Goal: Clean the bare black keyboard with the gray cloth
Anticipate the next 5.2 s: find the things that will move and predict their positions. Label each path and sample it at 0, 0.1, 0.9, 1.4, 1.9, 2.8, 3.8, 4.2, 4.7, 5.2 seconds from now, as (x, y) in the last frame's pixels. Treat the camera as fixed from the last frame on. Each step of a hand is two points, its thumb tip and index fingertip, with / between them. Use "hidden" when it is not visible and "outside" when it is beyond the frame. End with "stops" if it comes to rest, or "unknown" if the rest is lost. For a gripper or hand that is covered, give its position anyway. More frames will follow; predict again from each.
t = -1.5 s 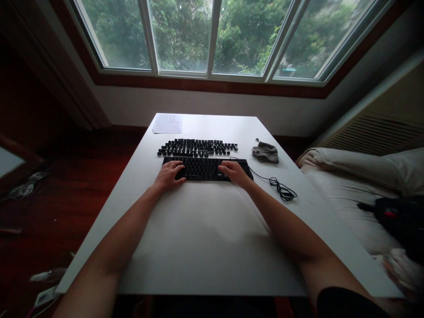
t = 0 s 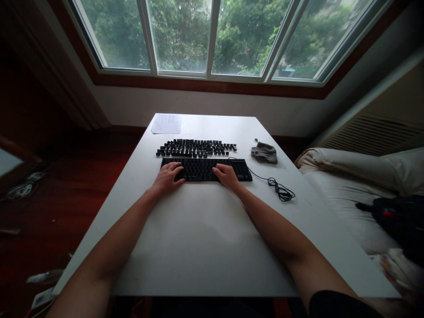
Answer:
small black keycap: (205, 155) (205, 155) (205, 155) (205, 155) (204, 152) (219, 161) (216, 173) stops
left hand: (183, 179)/(185, 168) (183, 179)/(185, 168) (185, 179)/(188, 171) (185, 178)/(185, 172) (184, 176)/(185, 170) (197, 176)/(200, 169) (201, 177)/(205, 171) (203, 178)/(207, 172) (203, 179)/(207, 172) (203, 174)/(205, 168)
right hand: (213, 168)/(222, 174) (211, 172)/(220, 177) (212, 162)/(211, 163) (206, 156)/(205, 153) (207, 155)/(206, 155) (220, 164)/(217, 160) (217, 175)/(217, 174) (216, 175)/(217, 174) (216, 176)/(216, 175) (214, 162)/(221, 166)

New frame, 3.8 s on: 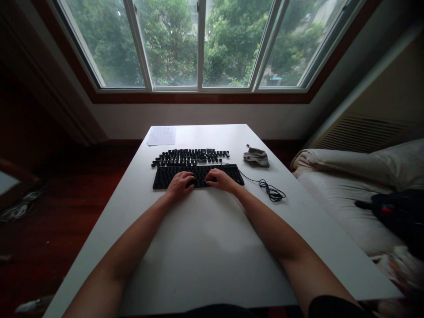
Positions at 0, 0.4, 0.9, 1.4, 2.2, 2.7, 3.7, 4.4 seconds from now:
small black keycap: (195, 163) (195, 163) (195, 163) (195, 163) (195, 163) (193, 162) (200, 178) (201, 179)
left hand: (193, 185)/(196, 179) (195, 187)/(199, 180) (195, 187)/(199, 181) (194, 182)/(196, 177) (186, 177)/(186, 171) (186, 179)/(185, 175) (190, 187)/(188, 173) (191, 187)/(188, 172)
right hand: (207, 183)/(207, 182) (207, 183)/(208, 182) (207, 184)/(207, 182) (203, 171)/(210, 174) (199, 165)/(197, 165) (194, 164)/(193, 163) (200, 181)/(201, 181) (201, 184)/(202, 181)

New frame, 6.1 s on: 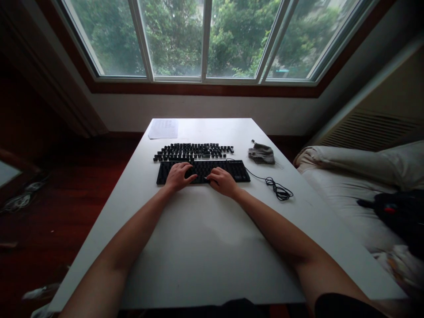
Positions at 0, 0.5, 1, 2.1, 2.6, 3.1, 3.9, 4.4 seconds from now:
small black keycap: (192, 159) (192, 159) (196, 156) (198, 161) (199, 168) (205, 177) stops
left hand: (196, 176)/(194, 167) (192, 160)/(196, 159) (193, 158)/(199, 161) (197, 165)/(202, 164) (200, 170)/(204, 167) (204, 180)/(207, 174) (203, 180)/(205, 175) (203, 179)/(204, 176)

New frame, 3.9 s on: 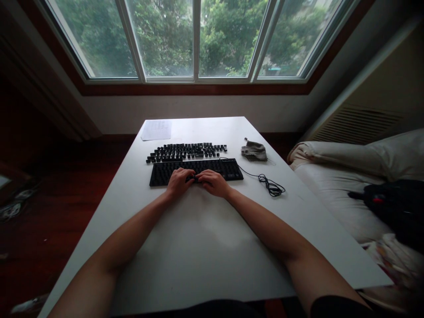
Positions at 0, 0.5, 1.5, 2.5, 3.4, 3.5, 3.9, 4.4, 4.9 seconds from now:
left hand: (193, 180)/(195, 174) (193, 179)/(194, 176) (192, 179)/(194, 176) (193, 180)/(193, 177) (192, 180)/(193, 177) (192, 179)/(194, 176) (176, 164)/(177, 164) (173, 160)/(173, 159) (174, 158)/(175, 156)

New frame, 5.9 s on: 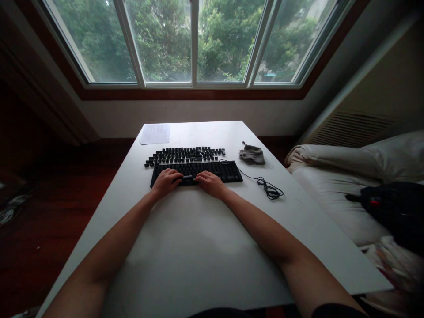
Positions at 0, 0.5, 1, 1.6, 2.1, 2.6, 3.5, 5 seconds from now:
long black spacebar keycap: (186, 178) (186, 178) (185, 179) (181, 179) (180, 178) (180, 179) (180, 180) (176, 181)
left hand: (180, 180)/(184, 177) (178, 179)/(181, 177) (179, 178)/(181, 177) (176, 180)/(179, 176) (173, 181)/(177, 178) (172, 179)/(175, 178) (172, 182)/(174, 180) (167, 174)/(170, 173)
right hand: (199, 183)/(194, 182) (200, 184)/(195, 180) (192, 181)/(191, 178) (189, 180)/(188, 179) (189, 180)/(188, 179) (190, 180)/(188, 179) (190, 180)/(188, 180) (188, 187)/(183, 184)

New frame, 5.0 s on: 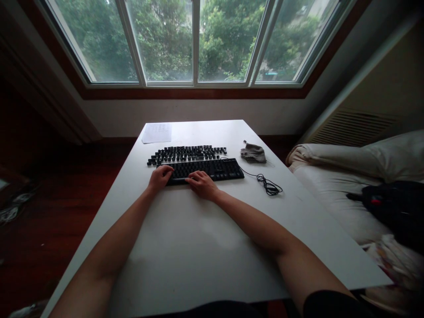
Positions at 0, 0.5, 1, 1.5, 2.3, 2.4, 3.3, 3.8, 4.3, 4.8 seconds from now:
small black keycap: hidden hidden hidden (160, 160) (159, 160) (161, 164) (167, 180) stops
left hand: (171, 172)/(173, 171) (153, 165)/(155, 163) (154, 165)/(156, 162) (158, 164)/(164, 161) (160, 162)/(162, 159) (161, 165)/(163, 162) (167, 181)/(170, 179) (172, 186)/(175, 174) (177, 187)/(174, 171) (166, 175)/(166, 169)
right hand: (191, 185)/(186, 182) (186, 192)/(179, 184) (185, 194)/(179, 185) (189, 191)/(184, 182) stops

